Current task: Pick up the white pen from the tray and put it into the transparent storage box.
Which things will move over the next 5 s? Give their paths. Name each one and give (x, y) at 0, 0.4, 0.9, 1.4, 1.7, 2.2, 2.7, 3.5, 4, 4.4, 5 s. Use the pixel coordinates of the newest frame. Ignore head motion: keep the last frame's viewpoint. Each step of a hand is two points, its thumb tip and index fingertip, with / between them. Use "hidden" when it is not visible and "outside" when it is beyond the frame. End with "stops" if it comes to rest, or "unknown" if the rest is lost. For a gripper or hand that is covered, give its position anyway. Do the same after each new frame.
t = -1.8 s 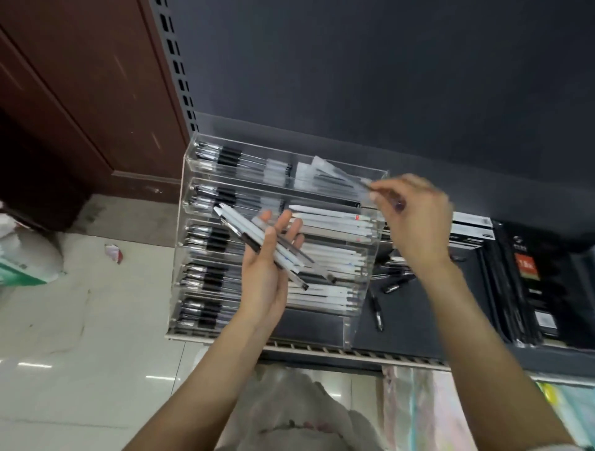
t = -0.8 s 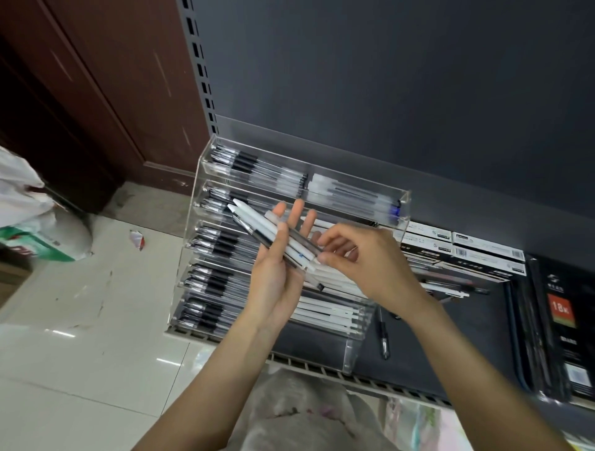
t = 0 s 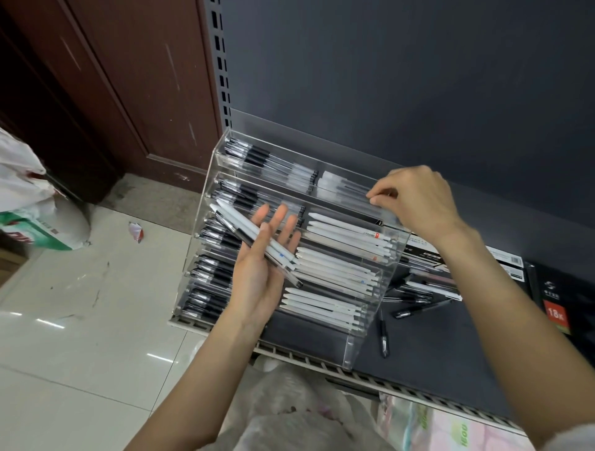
white pen: (257, 231) (259, 240) (240, 287) (321, 307) (320, 302) (319, 310) hidden hidden hidden hidden hidden
white pen: (251, 236) (252, 245) (230, 292) (203, 318) (219, 326) (247, 315) (318, 307) (322, 310) hidden hidden hidden
black gel pen: (258, 251) (259, 259) (241, 309) (207, 332) (223, 339) (251, 332) (232, 345) (239, 353) (255, 334) (226, 320) (233, 325)
left hand: (269, 224)/(274, 207) (269, 232)/(276, 212) (254, 281)/(263, 255) (216, 300)/(223, 297) (228, 306)/(242, 304) (261, 296)/(277, 295) (243, 316)/(258, 326) (242, 327)/(257, 336) (216, 327)/(218, 309) (200, 326)/(203, 309) (219, 332)/(231, 314)
right hand: (371, 195)/(369, 194) (375, 193)/(366, 189) (263, 311)/(267, 302) (360, 322)/(357, 314) (349, 331)/(339, 326) (271, 344)/(268, 338) (358, 311)/(359, 313) (266, 372)/(264, 360) (298, 340)/(294, 336) (250, 327)/(248, 323) (272, 353)/(263, 337)

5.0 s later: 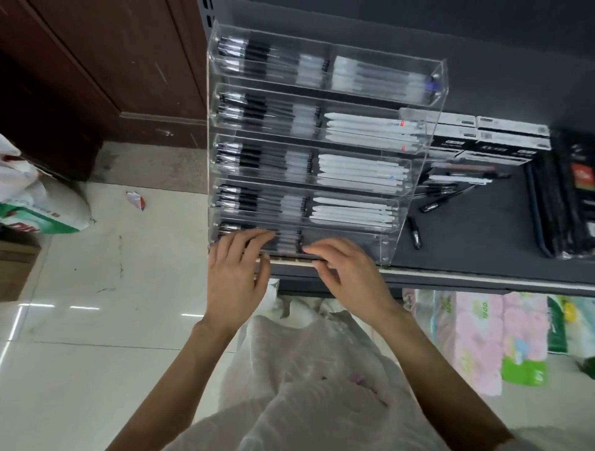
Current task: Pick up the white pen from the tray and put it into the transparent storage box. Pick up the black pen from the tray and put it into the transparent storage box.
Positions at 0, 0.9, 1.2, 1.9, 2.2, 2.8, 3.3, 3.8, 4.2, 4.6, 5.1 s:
white pen: (459, 179) (459, 179) (459, 179) (508, 162) (539, 162) (515, 226) (490, 236) (504, 214) (496, 216) (524, 203) (553, 157)
frosted red pen: (470, 170) (470, 170) (470, 170) (533, 156) (572, 148) (547, 215) (552, 209) (536, 176) (514, 181) (554, 164) (507, 178)
black gel pen: hidden hidden hidden hidden (569, 119) (542, 190) (509, 202) (509, 183) (497, 182) (494, 182) (490, 181)
black gel pen: hidden hidden hidden hidden (555, 187) (537, 237) (553, 215) (516, 183) (504, 182) (501, 183) (498, 184)
left hand: (263, 250)/(269, 233) (461, 200)/(456, 165) (472, 191)/(466, 160) (512, 163)/(508, 158) (565, 148)/(581, 154) (546, 215)/(553, 215) (520, 222)/(525, 219) (527, 196)/(535, 187) (513, 201)/(530, 194) (516, 216)/(543, 223) (509, 196)/(521, 185)
right hand: (318, 260)/(305, 248) (482, 194)/(484, 160) (484, 195)/(485, 167) (591, 177)/outside outside (549, 190)/(550, 172) (589, 182)/(586, 177) (543, 216)/(553, 217) (541, 223)/(544, 217) (529, 191)/(529, 187) (560, 196)/(578, 200)

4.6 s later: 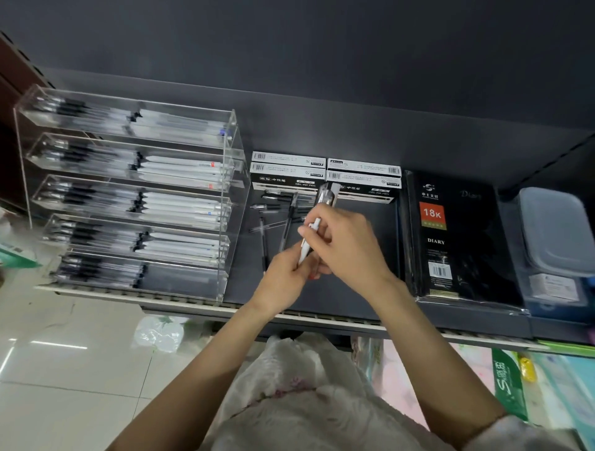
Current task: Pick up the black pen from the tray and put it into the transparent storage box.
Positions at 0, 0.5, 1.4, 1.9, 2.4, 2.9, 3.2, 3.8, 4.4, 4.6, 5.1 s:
white pen: (310, 238) (326, 193) (146, 241) (186, 241) (125, 237) hidden hidden hidden hidden hidden hidden
frosted red pen: (329, 200) (295, 213) (128, 240) (94, 249) (100, 244) (108, 235) (170, 123) (186, 115) (182, 115) stops
black gel pen: (284, 217) (282, 217) (93, 253) (65, 260) (65, 254) (62, 263) (52, 218) (90, 209) (94, 227) (50, 249) (47, 270)
black gel pen: (292, 218) (290, 219) (122, 250) (86, 257) (91, 252) (85, 259) (79, 216) (113, 204) (133, 226) (161, 261) (174, 291)
left hand: (314, 251)/(326, 258) (303, 231)/(314, 220) (140, 253)/(143, 252) (97, 258)/(104, 254) (102, 255)/(110, 253) (98, 265)/(106, 256) (92, 220)/(106, 218) (127, 208)/(140, 211) (140, 235)/(144, 232) (97, 244)/(97, 240) (83, 260)/(89, 258)
right hand: (298, 226)/(304, 221) (340, 230)/(350, 234) (167, 252)/(163, 251) (215, 241)/(208, 242) (123, 251)/(124, 243) (122, 258)/(110, 244) (194, 135)/(185, 125) (226, 123)/(209, 109) (156, 241)/(151, 229) (189, 271)/(181, 265) (214, 286)/(201, 297)

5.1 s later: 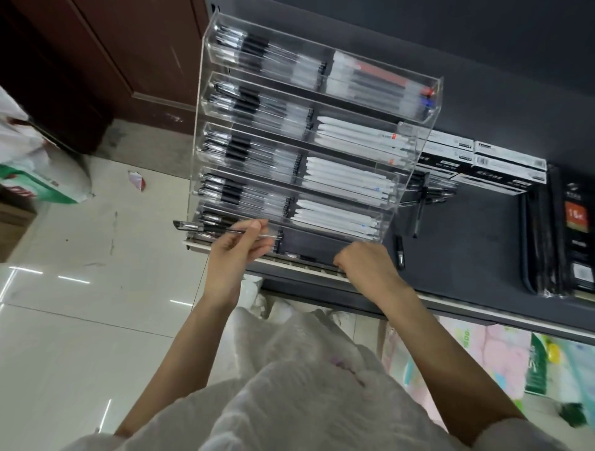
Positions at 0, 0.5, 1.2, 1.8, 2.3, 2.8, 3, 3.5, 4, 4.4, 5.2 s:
black gel pen: (226, 232) (294, 236) (322, 257) (324, 258) (324, 258) hidden hidden hidden hidden hidden hidden
black gel pen: hidden hidden hidden hidden hidden hidden hidden hidden (484, 234) (478, 247) (482, 230)
black gel pen: hidden hidden hidden hidden hidden hidden hidden hidden (482, 236) (477, 249) (434, 269)
black gel pen: hidden hidden hidden hidden hidden hidden hidden hidden (477, 238) (469, 254) (427, 262)
black gel pen: hidden hidden hidden hidden hidden hidden hidden hidden (481, 229) (473, 237) (431, 246)
left hand: (255, 224)/(264, 223) (314, 239)/(319, 235) (307, 259)/(299, 252) (303, 263)/(303, 254) (394, 259)/(426, 227) (419, 233)/(427, 184) (425, 225)/(427, 187) (422, 209)/(420, 201) (497, 244)/(503, 247) (488, 251)/(501, 246) (435, 272)/(441, 269)
right hand: (361, 261)/(345, 270) (328, 247)/(326, 239) (358, 280)/(353, 275) (393, 262)/(383, 250) (449, 223)/(431, 194) (437, 224)/(440, 209) (444, 219)/(445, 204) (466, 225)/(470, 203) (539, 210)/(547, 193) (513, 222)/(504, 210) (523, 200)/(534, 202)

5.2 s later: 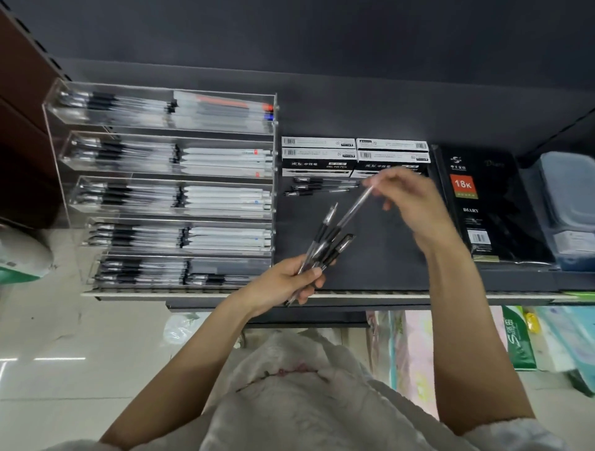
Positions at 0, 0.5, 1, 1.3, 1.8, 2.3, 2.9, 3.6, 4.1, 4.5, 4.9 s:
black gel pen: (346, 219) (317, 200) (290, 205) (249, 219) (155, 254) (185, 241) (224, 274) (198, 282) hidden hidden hidden
black gel pen: (322, 266) (303, 218) (283, 217) (242, 230) (147, 264) (102, 275) (104, 287) (203, 258) (221, 267) (224, 269) (227, 268)
black gel pen: (314, 260) (299, 221) (279, 221) (239, 235) (142, 267) (98, 276) (99, 291) (119, 286) (114, 291) (117, 291) (119, 286)
black gel pen: (314, 245) (293, 216) (270, 210) (234, 227) (140, 260) (101, 277) (100, 290) (116, 285) (112, 286) (117, 290) (118, 288)
left hand: (320, 268)/(332, 264) (305, 214)/(319, 202) (289, 220)/(302, 214) (255, 238)/(267, 228) (160, 271)/(168, 259) (113, 277)/(121, 267) (115, 286)/(121, 274) (130, 281)/(139, 264) (128, 285)/(135, 276) (121, 285)/(139, 278) (121, 280)/(140, 270)
right hand: (371, 183)/(373, 184) (344, 234)/(345, 231) (304, 253)/(307, 250) (267, 261)/(270, 260) (161, 257)/(171, 248) (181, 245)/(184, 237) (240, 265)/(221, 259) (220, 265)/(216, 260) (264, 275)/(248, 277) (274, 279)/(254, 281) (272, 280)/(252, 276)

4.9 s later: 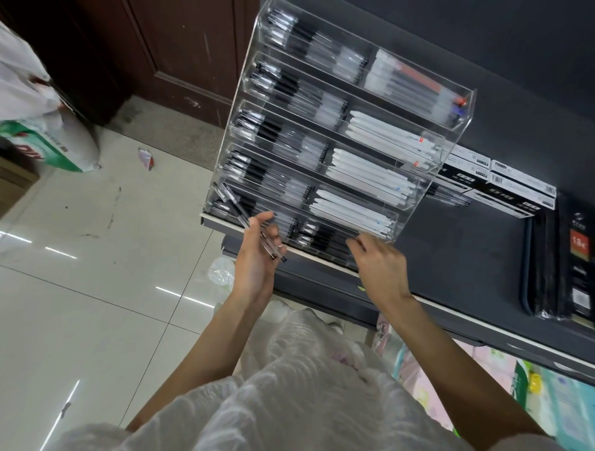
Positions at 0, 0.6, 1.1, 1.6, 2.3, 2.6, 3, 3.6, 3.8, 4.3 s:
black gel pen: (255, 221) (264, 223) (272, 216) (328, 254) (329, 247) hidden hidden hidden hidden hidden
black gel pen: (246, 222) (253, 219) (262, 216) (241, 229) (263, 221) (298, 225) (338, 239) stops
left hand: (257, 217)/(279, 214) (265, 216)/(288, 212) (281, 215)/(305, 209) (268, 224)/(288, 225) (293, 224)/(311, 226) (325, 228)/(340, 231) (304, 242)/(303, 237) (298, 242)/(302, 232) (297, 245)/(303, 230) (331, 233)/(333, 224)
right hand: (373, 266)/(357, 255) (359, 271)/(344, 251) (287, 248)/(291, 239) (358, 257)/(358, 256) (359, 251)/(352, 254) (336, 247)/(333, 236) (390, 260)/(389, 259) (395, 262)/(379, 274) (390, 267)/(376, 279) (409, 244)/(401, 236)

